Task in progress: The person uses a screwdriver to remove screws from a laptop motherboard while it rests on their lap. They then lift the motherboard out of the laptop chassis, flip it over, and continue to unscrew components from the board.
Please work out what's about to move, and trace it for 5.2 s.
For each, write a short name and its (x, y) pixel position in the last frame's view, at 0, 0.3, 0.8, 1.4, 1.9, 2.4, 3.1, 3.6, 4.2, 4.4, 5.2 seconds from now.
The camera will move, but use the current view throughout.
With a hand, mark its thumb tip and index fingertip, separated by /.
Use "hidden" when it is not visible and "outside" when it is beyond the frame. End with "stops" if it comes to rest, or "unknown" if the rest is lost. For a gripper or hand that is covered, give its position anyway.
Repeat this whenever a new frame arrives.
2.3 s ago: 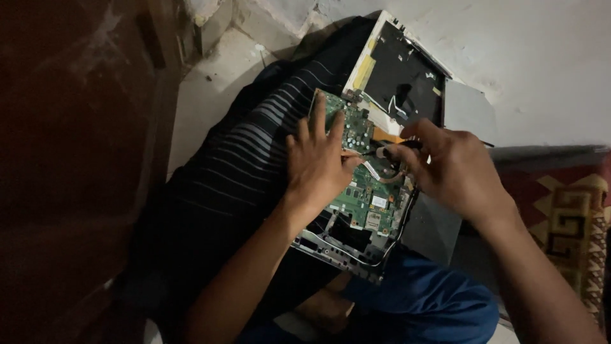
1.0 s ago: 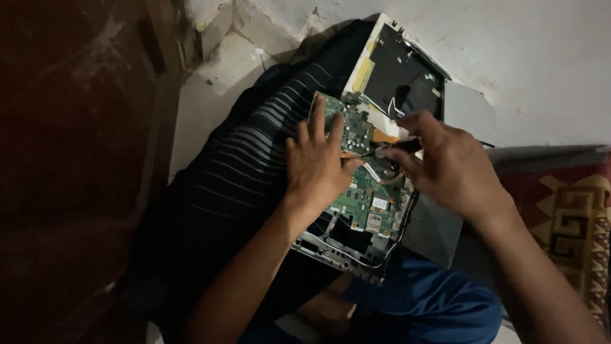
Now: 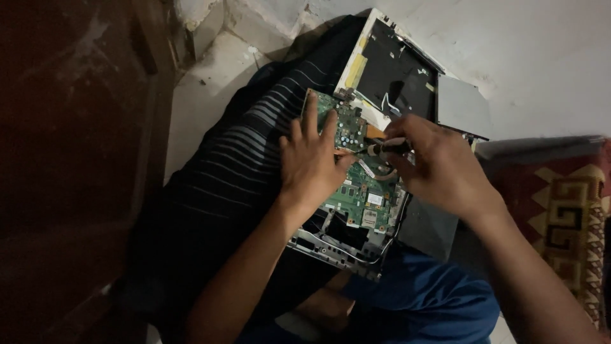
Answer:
right hand: (392, 159)/(389, 140) (393, 159)/(387, 127) (392, 157)/(393, 123) (385, 145)/(390, 128) (381, 151)/(391, 141) (385, 149)/(400, 148) (389, 155)/(382, 145) (384, 152)/(394, 141) (382, 158)/(382, 140) (387, 152)/(383, 149) (374, 148)/(386, 141)

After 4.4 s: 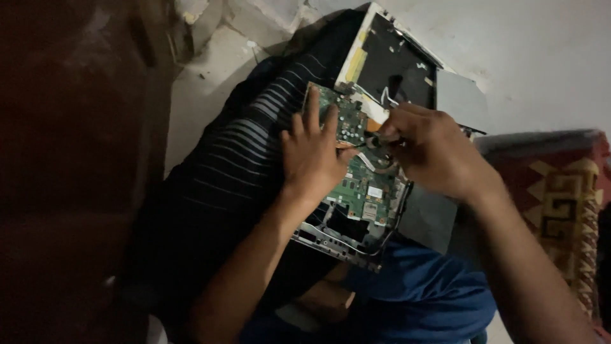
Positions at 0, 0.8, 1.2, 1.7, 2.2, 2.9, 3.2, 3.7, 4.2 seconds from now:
black and white screwdriver: (381, 139) (382, 139) (385, 141) (385, 140) (411, 145) (490, 208) (487, 209) (459, 212) (441, 210)
green laptop motherboard: (349, 159) (349, 159) (349, 159) (349, 159) (349, 159) (349, 159) (349, 159) (356, 166) (337, 162)
left hand: (354, 153)/(331, 110) (355, 152)/(333, 103) (354, 152)/(333, 104) (354, 152)/(333, 103) (357, 153)/(336, 110) (352, 160)/(341, 137) (355, 164)/(341, 145) (362, 165)/(350, 147) (311, 146)/(295, 129)
right hand: (390, 145)/(387, 142) (378, 141)/(390, 134) (376, 144)/(401, 136) (385, 145)/(397, 139) (414, 156)/(433, 140) (503, 217)/(502, 219) (500, 217)/(501, 219) (465, 220)/(474, 216) (440, 222)/(456, 209)

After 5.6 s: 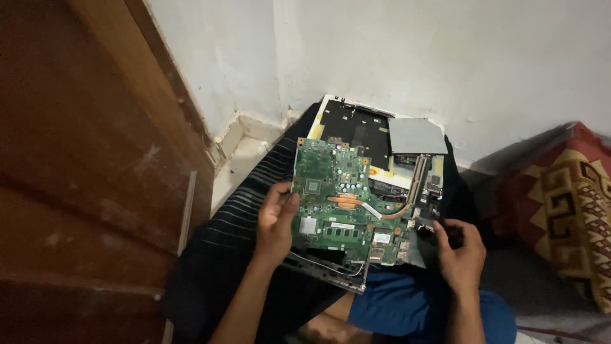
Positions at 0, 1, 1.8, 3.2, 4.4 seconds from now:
green laptop motherboard: (347, 204) (256, 300) (321, 239) (329, 245) (438, 143)
left hand: (295, 196)/(297, 189) (202, 278)/(206, 271) (280, 219)/(279, 214) (273, 227)/(281, 237) (343, 195)/(350, 187)
right hand: (438, 225)/(444, 223) (316, 335)/(316, 320) (369, 258)/(371, 250) (397, 265)/(398, 249) (467, 172)/(463, 177)

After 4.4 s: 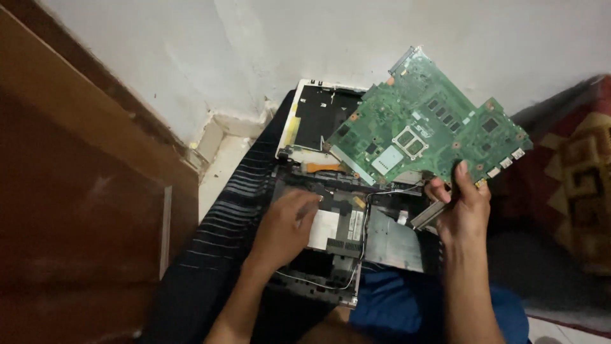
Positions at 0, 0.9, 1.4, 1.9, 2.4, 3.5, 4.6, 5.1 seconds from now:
green laptop motherboard: (425, 129) (323, 198) (300, 157) (314, 161) (312, 160) (368, 242) (332, 139) (375, 120)
left hand: (314, 208)/(322, 197) (305, 220)/(298, 233) (284, 207)/(283, 199) (296, 211)/(295, 215) (293, 213)/(292, 222) (263, 236)/(274, 214) (324, 215)/(293, 196) (299, 200)/(304, 195)
right hand: (459, 163)/(457, 168) (375, 233)/(368, 224) (404, 218)/(398, 180) (425, 198)/(428, 164) (413, 203)/(421, 170) (447, 227)/(428, 219) (369, 208)/(369, 168) (410, 148)/(416, 144)

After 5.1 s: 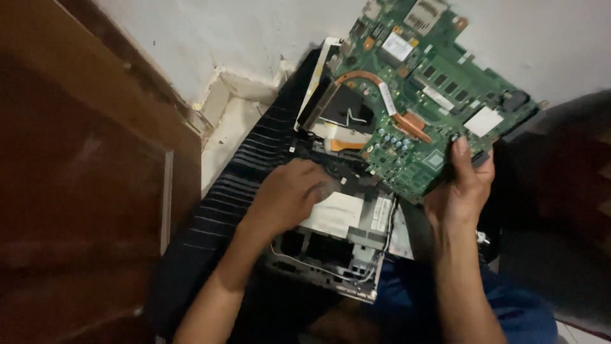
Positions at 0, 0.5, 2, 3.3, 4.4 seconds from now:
green laptop motherboard: (425, 100) (390, 114) (375, 121) (375, 117) (379, 115)
left hand: (322, 188)/(328, 182) (334, 181)/(342, 175) (332, 168)/(332, 172) (334, 177)/(316, 184) (333, 173)/(320, 179)
right hand: (466, 140)/(472, 135) (426, 146)/(442, 128) (407, 155)/(421, 128) (402, 149)/(422, 122) (409, 146)/(422, 139)

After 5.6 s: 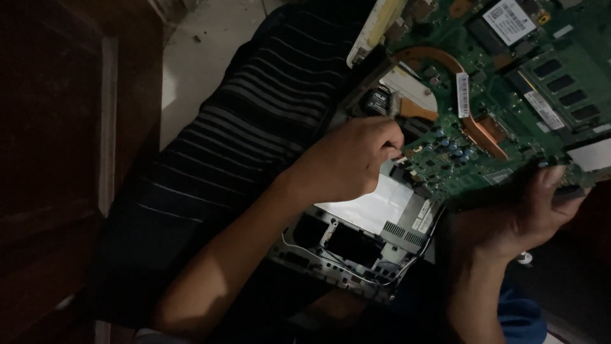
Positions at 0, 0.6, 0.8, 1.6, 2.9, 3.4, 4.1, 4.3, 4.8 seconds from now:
green laptop motherboard: (506, 94) (503, 93) (522, 87) (532, 74) (547, 57) (558, 57) (524, 40) (516, 41) (513, 42)
black cable with white connector: (398, 158) (396, 157) (403, 149) (418, 155) (421, 128) (419, 123) (426, 141) (421, 138) (414, 125)
left hand: (390, 153)/(389, 161) (379, 158)/(372, 157) (401, 145)/(403, 144) (415, 168)/(400, 162) (426, 151)/(416, 149) (416, 148)/(414, 147) (421, 159)/(414, 170) (422, 157)/(416, 166) (414, 156)/(415, 141)
right hand: (552, 170)/(588, 145) (544, 180)/(579, 165) (555, 182)/(583, 169) (583, 165)/outside (590, 128)/outside (595, 125)/(610, 104) (554, 105)/(546, 112) stops

